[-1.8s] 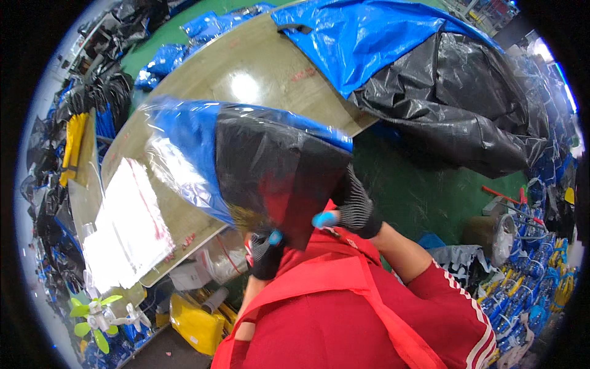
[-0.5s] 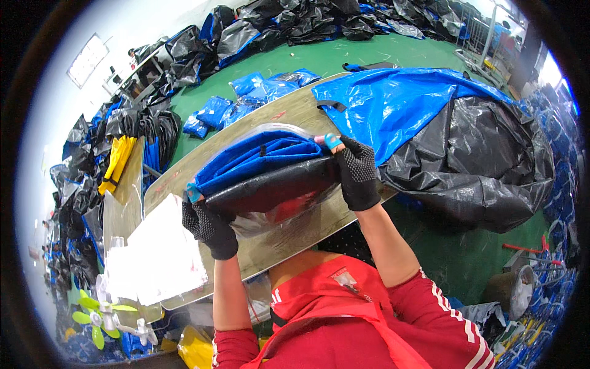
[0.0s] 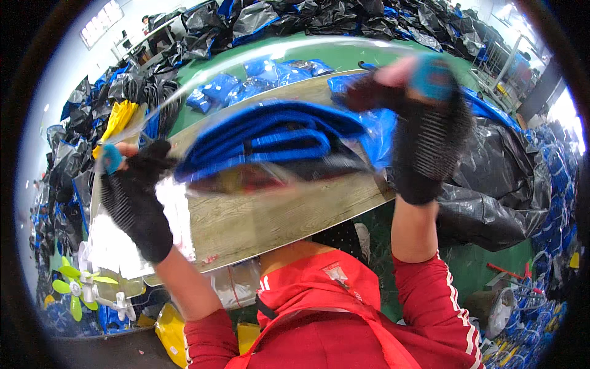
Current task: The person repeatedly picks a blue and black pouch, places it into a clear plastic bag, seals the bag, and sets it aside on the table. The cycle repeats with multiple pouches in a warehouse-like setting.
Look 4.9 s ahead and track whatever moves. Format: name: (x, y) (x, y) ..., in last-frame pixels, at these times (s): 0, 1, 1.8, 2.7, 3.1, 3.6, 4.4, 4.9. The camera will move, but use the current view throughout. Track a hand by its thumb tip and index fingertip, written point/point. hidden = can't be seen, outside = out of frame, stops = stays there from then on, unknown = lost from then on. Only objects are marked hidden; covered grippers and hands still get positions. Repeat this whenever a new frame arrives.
folded blue and black pouch in clear bag: (275, 148) (312, 243) (304, 238) (283, 183) (251, 87) stops
left hand: (108, 155)/(129, 142) (238, 174)/(248, 172) (217, 204)/(231, 201) (221, 206)/(228, 211) (256, 195)/(244, 195) (249, 191)/(261, 177) (270, 190)/(278, 176) (276, 201)/(265, 202)
right hand: (408, 76)/(382, 72) (247, 174)/(247, 169) (340, 166)/(328, 162) (300, 145)/(298, 135) (253, 198)/(250, 191) (272, 213)/(259, 199) (278, 224)/(282, 204) (292, 207)/(274, 193)

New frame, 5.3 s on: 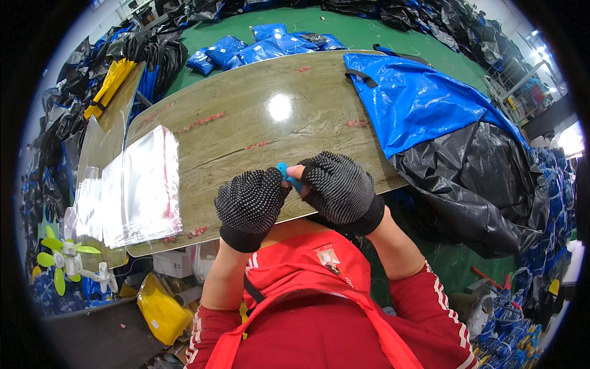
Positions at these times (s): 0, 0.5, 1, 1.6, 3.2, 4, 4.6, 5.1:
blue and black tarp pouch: (442, 134) (442, 134) (442, 134) (442, 134) (286, 154) (266, 153) (291, 159) (259, 155)
left hand: (283, 183)/(273, 184) (268, 152)/(280, 142) (279, 163)/(293, 142) (267, 162)/(276, 174) (141, 165)/(137, 168) (147, 161)/(136, 161) (263, 165)/(261, 144) (271, 176)/(255, 148)
right hand: (298, 190)/(294, 177) (288, 184)/(287, 175) (287, 190)/(286, 174) (341, 147)/(352, 123) (434, 131)/(434, 138) (398, 72)/(401, 68) (396, 222)/(396, 215) (309, 28)/(318, 16)

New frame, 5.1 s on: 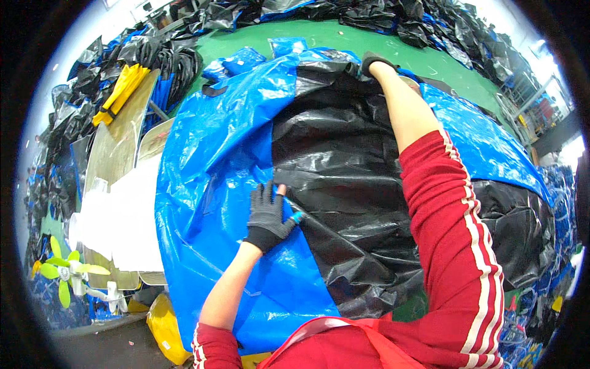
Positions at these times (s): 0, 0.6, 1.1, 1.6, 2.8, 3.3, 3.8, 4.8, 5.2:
blue and black tarp pouch: (286, 189) (331, 213) (328, 218) (346, 225) (341, 230) (330, 228) (315, 239) (312, 221) (336, 218)
left hand: (299, 214)/(283, 183) (263, 222)/(253, 195) (270, 264)/(262, 241) (356, 217)/(359, 182) (392, 246)/(405, 227) (280, 257)/(286, 242) (166, 306)/(166, 296) (263, 222)/(254, 195) (355, 232)/(352, 194)
right hand: (344, 52)/(353, 38) (402, 241)/(391, 221) (405, 253)/(392, 250) (393, 266)/(391, 251) (384, 188)/(388, 182) (379, 180)/(377, 167) (381, 174)/(380, 161) (376, 177)/(384, 173) (395, 198)/(391, 177)

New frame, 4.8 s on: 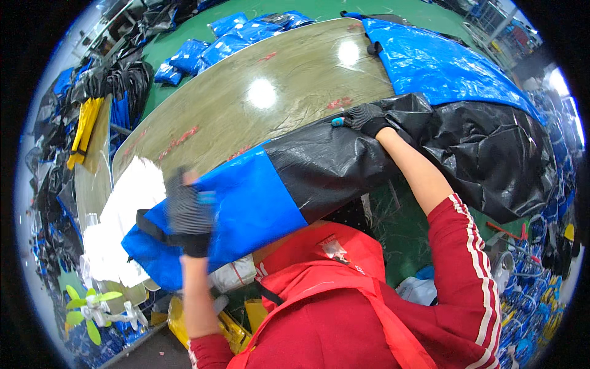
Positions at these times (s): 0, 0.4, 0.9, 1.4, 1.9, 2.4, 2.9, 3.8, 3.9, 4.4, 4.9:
blue and black tarp pouch: (281, 184) (296, 175) (295, 174) (264, 190) (269, 202) (263, 203) (306, 169) (316, 178) (323, 198) (312, 163) (321, 164)
clear plastic bag: hidden hidden hidden hidden hidden hidden hidden hidden hidden (138, 230) (142, 212)
left hand: (223, 200)/(208, 177) (319, 185)/(306, 148) (348, 174)/(328, 133) (349, 209)/(351, 188) (266, 200)/(255, 175) (180, 266)/(186, 260) (297, 165)/(271, 145) (330, 137)/(336, 125) (319, 141)/(327, 133) (214, 201)/(216, 192) (189, 200)/(186, 198)
right hand: (332, 123)/(343, 117) (353, 140)/(343, 119) (419, 124)/(422, 121) (290, 200)/(283, 148) (273, 200)/(273, 162) (233, 202)/(229, 178) (269, 229)/(263, 212) (358, 189)/(356, 170) (371, 188)/(367, 174) (351, 164)/(345, 156) (363, 164)/(356, 152)

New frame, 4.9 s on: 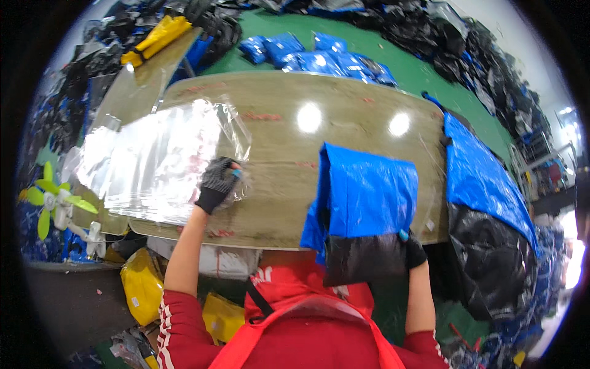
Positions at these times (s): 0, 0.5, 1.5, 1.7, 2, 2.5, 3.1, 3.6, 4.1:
blue and black tarp pouch: (364, 212) (381, 229) (383, 233) (334, 243) (305, 259) (308, 260) (302, 260) (305, 261) (331, 265)
clear plastic bag: (189, 152) (278, 177) (286, 188) (288, 169) (306, 182) (325, 186) (325, 180) (337, 187) (356, 199)
left hand: (234, 173)/(232, 170) (303, 213)/(296, 206) (302, 197)/(300, 196) (295, 187)/(292, 188) (288, 219)/(287, 215) (289, 226)/(293, 211) (260, 209)/(262, 201) (280, 261)/(267, 225) (280, 239)/(280, 228)
right hand: (400, 229)/(393, 217) (425, 230)/(418, 215) (422, 231)/(413, 223) (369, 252)/(367, 238) (368, 223)/(362, 224) (367, 207)/(357, 199) (358, 242)/(351, 245) (340, 276)/(345, 244) (376, 268)/(378, 252)

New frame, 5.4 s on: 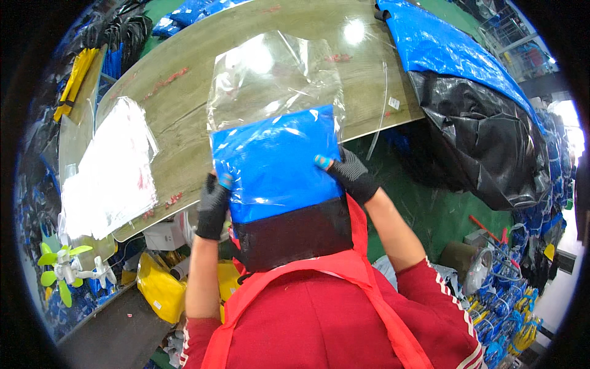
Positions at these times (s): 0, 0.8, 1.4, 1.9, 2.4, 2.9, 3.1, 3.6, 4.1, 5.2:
blue and black tarp pouch: (281, 187) (288, 186) (279, 187) (253, 117) (253, 96) (248, 80) (243, 99) (212, 45) (255, 134) (274, 165)
clear plastic bag: (277, 111) (279, 149) (273, 168) (244, 106) (252, 100) (245, 90) (244, 96) (209, 32) (249, 115) (269, 149)
left hand: (235, 194)/(230, 179) (256, 218)/(249, 182) (227, 190)/(234, 176) (236, 188)/(237, 175) (234, 121)/(213, 62) (149, 122)/(142, 83) (136, 125)/(155, 106) (85, 61)/(95, 46) (84, 98)/(113, 80) (179, 89)/(192, 93)
right hand: (324, 177)/(321, 149) (343, 171)/(339, 144) (318, 198)/(329, 154) (350, 168)/(333, 126) (300, 120)/(320, 41) (336, 55)/(335, 45) (327, 62)/(308, 56) outside outside outside

